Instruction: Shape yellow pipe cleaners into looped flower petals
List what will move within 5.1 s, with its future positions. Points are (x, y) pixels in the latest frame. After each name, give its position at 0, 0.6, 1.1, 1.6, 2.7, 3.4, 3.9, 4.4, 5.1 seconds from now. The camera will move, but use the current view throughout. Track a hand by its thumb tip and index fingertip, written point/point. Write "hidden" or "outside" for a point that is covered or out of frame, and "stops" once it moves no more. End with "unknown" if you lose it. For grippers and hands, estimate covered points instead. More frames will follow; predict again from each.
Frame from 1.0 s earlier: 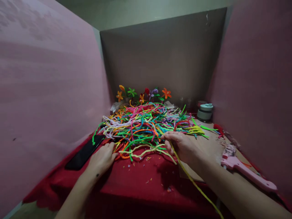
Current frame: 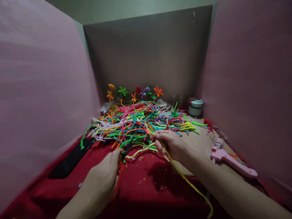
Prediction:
yellow pipe cleaner: (182, 175) (177, 177) (177, 178) (176, 178) (182, 178) (177, 176) (167, 174) (144, 159) (141, 138)
scissors with yellow and red handles: (121, 159) (133, 156) (135, 155) (138, 155) (137, 157) (105, 154) (101, 158) stops
left hand: (117, 165)/(122, 152) (124, 158)/(129, 147) (126, 160)/(131, 148) (127, 161)/(133, 149) (126, 162)/(133, 150) (104, 160)/(103, 150) (104, 157)/(100, 159) (124, 151)/(126, 141) (111, 146)/(117, 144)
right hand: (156, 136)/(154, 140) (154, 138)/(155, 141) (154, 137)/(152, 140) (155, 143)/(151, 140) (156, 145)/(153, 141) (157, 144)/(153, 142) (157, 137)/(156, 136) (165, 125)/(166, 123) (169, 121)/(173, 122)

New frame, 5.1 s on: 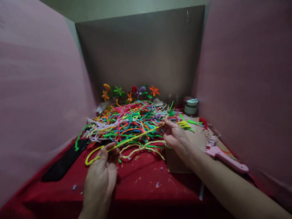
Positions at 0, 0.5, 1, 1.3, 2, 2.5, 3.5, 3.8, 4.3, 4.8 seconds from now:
yellow pipe cleaner: (136, 137) (141, 141) (145, 143) (146, 143) (145, 145) (143, 138) (152, 125) (147, 140) (150, 122) (149, 121)
left hand: (105, 147)/(111, 144) (102, 145)/(105, 138) (104, 143)/(108, 137) (100, 142)/(108, 136) (101, 148)/(106, 141) (97, 145)/(104, 139) (150, 118)/(152, 121) (142, 115)/(141, 122) (132, 110)/(134, 106) (154, 124)/(155, 125)
right hand: (164, 120)/(168, 121) (164, 119)/(170, 121) (168, 113)/(176, 121) (168, 114)/(172, 116) (170, 114)/(174, 114) (171, 112)/(171, 108) (151, 132)/(151, 135) (148, 147)/(146, 152) (149, 131)/(152, 137) (151, 132)/(156, 135)

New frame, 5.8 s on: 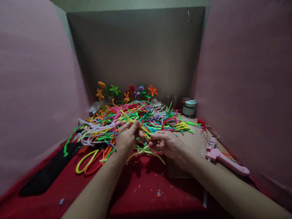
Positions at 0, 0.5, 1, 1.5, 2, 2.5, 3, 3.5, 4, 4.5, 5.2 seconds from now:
yellow pipe cleaner: (143, 130) (142, 132) (151, 128) (147, 126) (145, 124) (143, 124) (145, 129) (147, 132) (149, 134) (151, 132) (152, 131)
left hand: (141, 120)/(142, 125) (143, 123)/(143, 128) (144, 125)/(145, 122) (153, 133)/(152, 134) (153, 132)/(152, 135) (153, 134)/(149, 140) (150, 130)/(144, 136) (152, 130)/(146, 135) (154, 132)/(149, 136) (155, 135)/(151, 135) (151, 135)/(153, 135)
right hand: (151, 137)/(152, 137) (147, 145)/(152, 148) (152, 140)/(153, 145) (155, 137)/(152, 139) (153, 140)/(153, 140) (152, 138)/(155, 143) (151, 143)/(155, 149) (151, 143)/(152, 146) (152, 141)/(153, 143) (153, 139)/(154, 142) (155, 141)/(158, 143)

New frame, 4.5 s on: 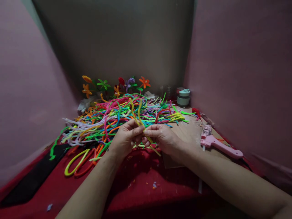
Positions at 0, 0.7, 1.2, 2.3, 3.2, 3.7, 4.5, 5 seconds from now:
yellow pipe cleaner: (141, 125) (143, 124) (148, 127) (143, 124) (145, 125) (144, 132) stops
left hand: (145, 128)/(142, 128) (142, 128)/(145, 128) (144, 133)/(142, 135) (143, 131)/(142, 135) (144, 130)/(145, 130) (143, 131)/(141, 134) (144, 129)/(141, 130) (144, 128)/(142, 130)
right hand: (144, 132)/(146, 135) (146, 134)/(150, 136) (144, 132)/(149, 137) (145, 131)/(146, 137) (147, 130)/(147, 134) (147, 127)/(146, 130) (141, 137)/(142, 143) (142, 138)/(146, 145)

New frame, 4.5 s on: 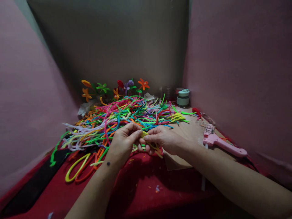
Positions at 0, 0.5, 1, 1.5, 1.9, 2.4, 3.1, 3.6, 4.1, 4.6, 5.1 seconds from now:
yellow pipe cleaner: (145, 135) (145, 136) (143, 137) (144, 134) (145, 136) (146, 141) (146, 141) (148, 143) (150, 129) (153, 127) (152, 129)
left hand: (144, 131)/(142, 133) (144, 130)/(143, 132) (142, 130)/(141, 133) (145, 129)/(143, 137) (145, 129)/(141, 137) (145, 130)/(142, 136) (146, 130)/(144, 137) (145, 131)/(143, 137) (145, 130)/(144, 126) (150, 138)/(154, 138) (148, 135)/(149, 139)
right hand: (142, 140)/(144, 145) (143, 141)/(147, 148) (143, 140)/(142, 143) (143, 140)/(145, 146) (143, 139)/(146, 147) (144, 138)/(142, 141) (144, 141)/(148, 145) (145, 141)/(149, 146) (148, 129)/(151, 131) (151, 125)/(153, 126) (151, 129)/(156, 133)

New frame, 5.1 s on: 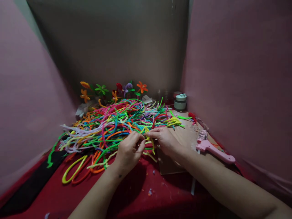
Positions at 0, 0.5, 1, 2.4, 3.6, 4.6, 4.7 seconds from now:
yellow pipe cleaner: (148, 134) (145, 136) (148, 135) (149, 136) (149, 136) (144, 129) (144, 129)
left hand: (143, 141)/(144, 144) (143, 144)/(143, 148) (146, 143)/(149, 140) (149, 144)/(148, 136) (147, 140)/(148, 144) (144, 136)/(143, 139) (144, 137)/(143, 138)
right hand: (147, 135)/(151, 139) (147, 138)/(151, 144) (146, 137)/(150, 141) (148, 136)/(150, 137) (149, 129)/(151, 133) (149, 127)/(153, 130) (150, 128)/(153, 130)

